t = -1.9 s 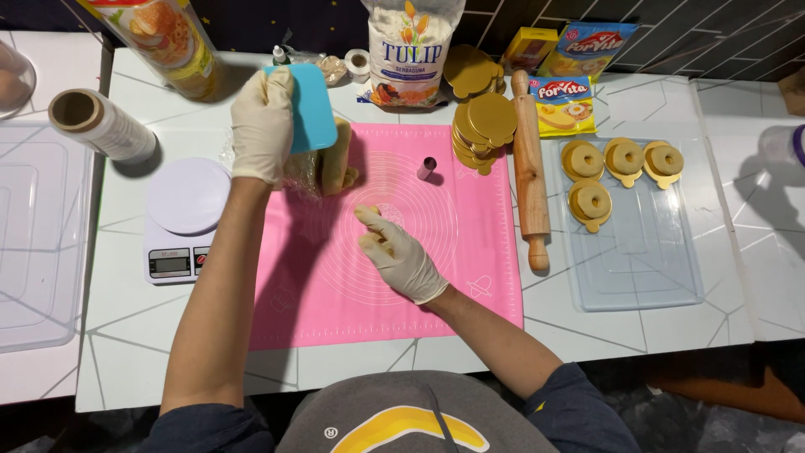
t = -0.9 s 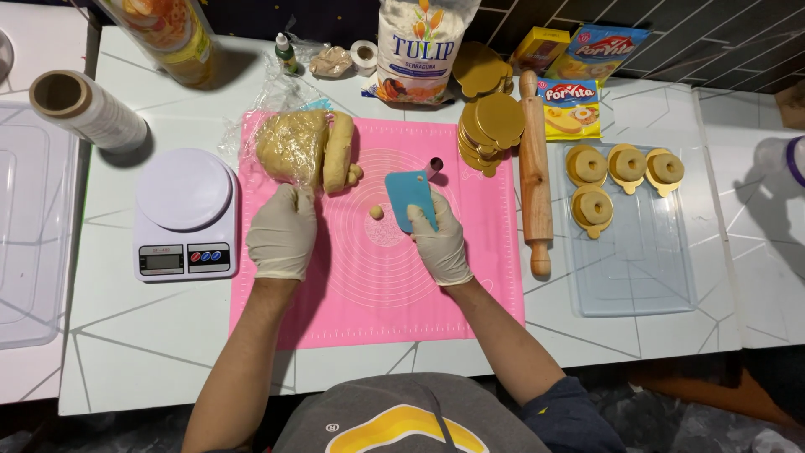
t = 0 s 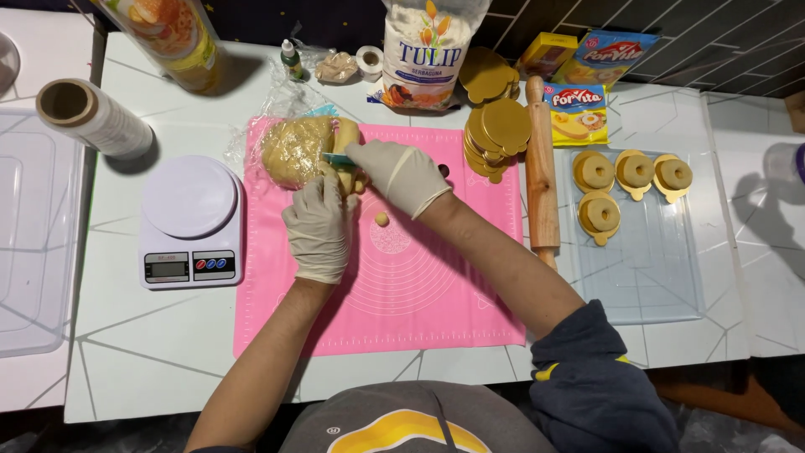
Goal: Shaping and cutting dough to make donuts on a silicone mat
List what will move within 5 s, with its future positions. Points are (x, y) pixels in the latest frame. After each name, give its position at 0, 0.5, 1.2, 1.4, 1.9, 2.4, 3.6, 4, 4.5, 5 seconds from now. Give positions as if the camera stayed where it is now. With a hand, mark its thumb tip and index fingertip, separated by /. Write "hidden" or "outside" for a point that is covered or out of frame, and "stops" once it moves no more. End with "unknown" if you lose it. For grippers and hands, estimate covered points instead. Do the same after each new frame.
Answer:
blue plastic dough scraper: (340, 161) (336, 158) (352, 177) (368, 188) (333, 172) (430, 212) (464, 225) stops
smooth piece of yellow dough: (342, 180) (342, 181) (347, 189) (352, 196) (353, 208) (361, 226) (402, 235) (407, 231) (410, 240) (412, 249)
small dough ball: (381, 219) (381, 219) (381, 219) (381, 219) (381, 219) (381, 219) (415, 238) hidden hidden hidden
left hand: (355, 197)/(333, 174) (358, 196)/(330, 174) (338, 196)/(331, 184) (344, 203)/(344, 194) (351, 224)/(344, 212) (369, 246)/(356, 230) (428, 260)/(399, 193) (420, 227)/(389, 198) (433, 220)/(397, 189) (439, 265)/(409, 201)
right hand: (368, 170)/(353, 154) (345, 168)/(355, 165) (371, 198)/(375, 189) (385, 204)/(384, 199) (367, 184)/(339, 164) (433, 217)/(438, 185) (463, 229)/(477, 198) (468, 229)/(485, 196) (465, 230)/(481, 197) (470, 226)/(486, 195)

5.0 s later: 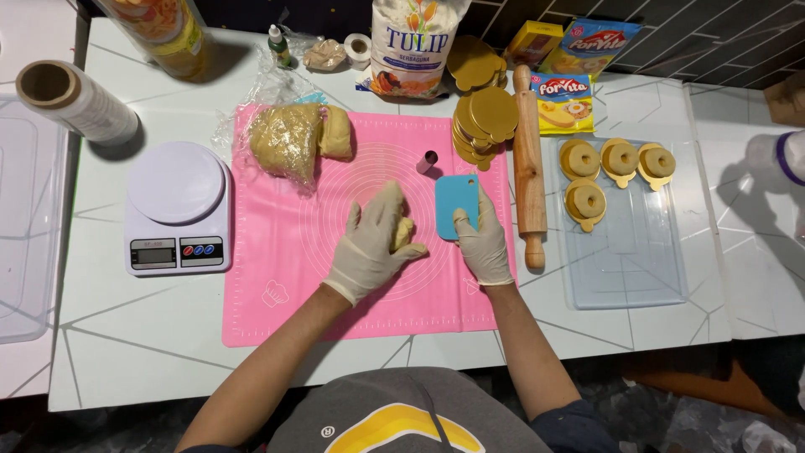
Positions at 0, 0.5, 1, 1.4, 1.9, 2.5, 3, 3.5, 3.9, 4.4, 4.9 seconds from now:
blue plastic dough scraper: (457, 206) (457, 209) (389, 223) (373, 208) (371, 211) (402, 230) (422, 232) stops
clear plastic wrap sheet: (278, 131) (278, 131) (278, 131) (278, 131) (278, 131) (278, 131) (278, 131) (316, 110) (353, 136) (331, 139) (331, 131)
smooth piece of yellow dough: (401, 233) (398, 226) (377, 235) (374, 232) (373, 232) (358, 229) stops
left hand: (428, 249)/(398, 187) (419, 254)/(394, 195) (389, 252)/(378, 208) (389, 250)/(377, 213) (375, 230)/(371, 221) (373, 239)/(367, 231) (267, 145)/(188, 117) (322, 125)/(303, 122) (370, 162)/(355, 164) (315, 147)/(306, 159) (300, 157)/(303, 152)
right hand: (458, 211)/(474, 181) (453, 213)/(472, 183) (406, 235)/(414, 200) (395, 235)/(396, 218) (390, 242)/(396, 228) (404, 241)/(416, 223) (448, 212)/(466, 185) (422, 224)/(431, 195) (398, 145)/(380, 148) (394, 95)/(348, 119) (388, 107)/(393, 82)

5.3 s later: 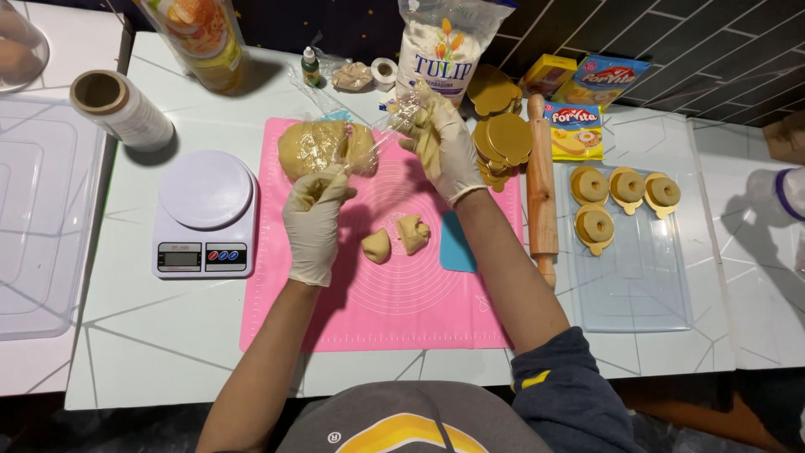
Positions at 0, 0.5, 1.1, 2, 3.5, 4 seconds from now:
clear plastic wrap sheet: (358, 147) (343, 149) (324, 152) (347, 145) stops
left hand: (347, 175)/(338, 174) (326, 168)/(319, 176) (258, 158)/(235, 147) (353, 184)/(328, 162) (364, 186)/(345, 145) (377, 191)/(373, 155)
right hand: (434, 102)/(423, 95) (380, 151)/(378, 155) (376, 133)/(383, 98) (386, 90)/(380, 95) (378, 118)/(382, 120) (384, 116)/(399, 98)

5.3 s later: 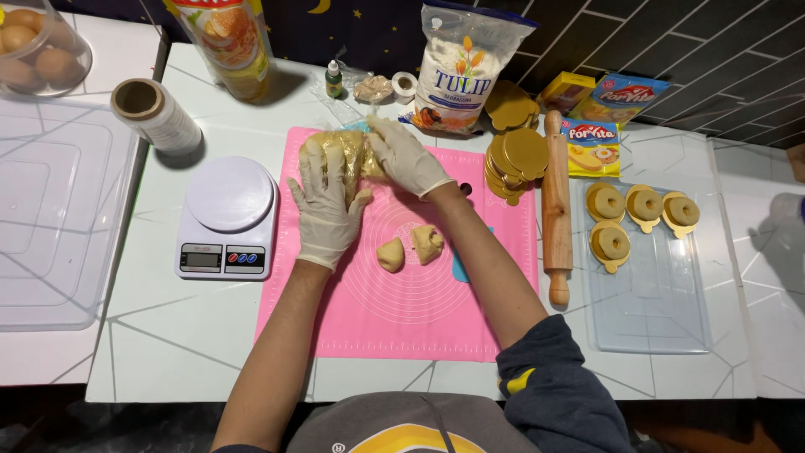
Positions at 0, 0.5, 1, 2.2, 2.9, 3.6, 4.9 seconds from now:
clear plastic wrap sheet: (351, 151) (345, 164) (342, 157) (355, 157) (352, 171) (349, 175) (358, 163)
left hand: (371, 191)/(337, 149) (322, 179)/(313, 197) (340, 181)/(336, 200) (341, 178)/(347, 191) (351, 192)/(340, 222) (356, 227)/(341, 245) (353, 193)/(348, 203)
right hand: (375, 136)/(362, 120) (381, 179)/(371, 166) (364, 141)/(357, 134) (391, 154)/(389, 167) (375, 200)/(376, 210) (379, 147)/(374, 148) (393, 135)/(384, 128)

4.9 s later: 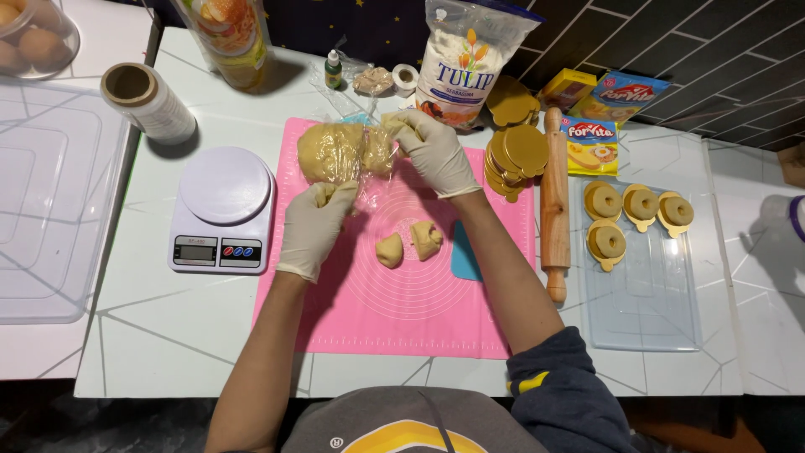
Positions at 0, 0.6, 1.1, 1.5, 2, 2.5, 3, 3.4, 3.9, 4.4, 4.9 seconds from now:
clear plastic wrap sheet: (360, 159) (347, 146) (345, 150) (351, 159) stops
smooth piece of yellow dough: (390, 250) (390, 250) (390, 250) (390, 250) (401, 236) (409, 245) (418, 241) (417, 243) (416, 244) (416, 244) (421, 239)
lumpy piece of yellow dough: (426, 239) (426, 239) (426, 239) (426, 239) (437, 230) (427, 240) (449, 226) (465, 224) (473, 223) (489, 217) (434, 221)
left hand: (354, 190)/(348, 200) (377, 190)/(375, 156) (379, 203)/(363, 177) (402, 220)/(393, 212) (421, 254)/(411, 244) (413, 264)/(404, 231) (422, 250)/(415, 229) (430, 261)/(418, 210) (274, 274)/(227, 246) (283, 263)/(226, 244) (429, 254)/(418, 214)
right hand: (397, 131)/(387, 124) (361, 120)/(364, 107) (366, 162)/(355, 126) (445, 203)/(441, 182) (424, 246)/(438, 220) (416, 250)/(421, 223) (446, 233)/(453, 210) (462, 233)/(473, 207) (466, 226)/(475, 205) (486, 221)/(494, 203) (429, 233)/(436, 203)

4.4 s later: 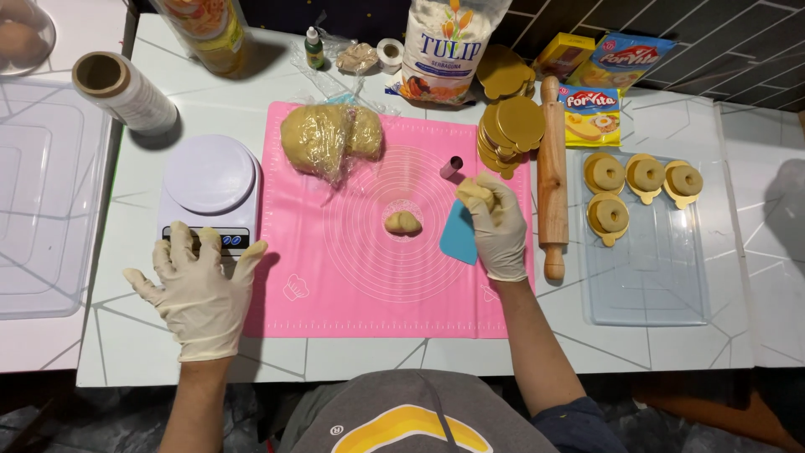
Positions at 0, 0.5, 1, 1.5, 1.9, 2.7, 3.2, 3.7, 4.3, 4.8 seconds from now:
smooth piece of yellow dough: (402, 224) (409, 220) (401, 219) (398, 222) (213, 163) (206, 167) stops
lumpy piece of yellow dough: (474, 194) (420, 200) (421, 202) (422, 202) (422, 203) (417, 219) (411, 221) (422, 189) (385, 182) (360, 170)
left hand: (266, 249)/(208, 232) (418, 234)/(405, 194) (404, 225)/(396, 203) (403, 230)/(397, 201) (227, 159)/(200, 153) (415, 230)/(402, 189) (408, 227)/(403, 195) (372, 199)/(345, 187) (347, 159)/(333, 176) (356, 178)/(349, 189)
right hand: (471, 198)/(480, 179) (416, 213)/(421, 181) (417, 216)/(428, 176) (418, 215)/(430, 177) (417, 216)/(430, 178) (414, 225)/(419, 205) (410, 232)/(416, 201) (417, 188)/(422, 181) (376, 189)/(388, 177) (354, 194)/(370, 161)

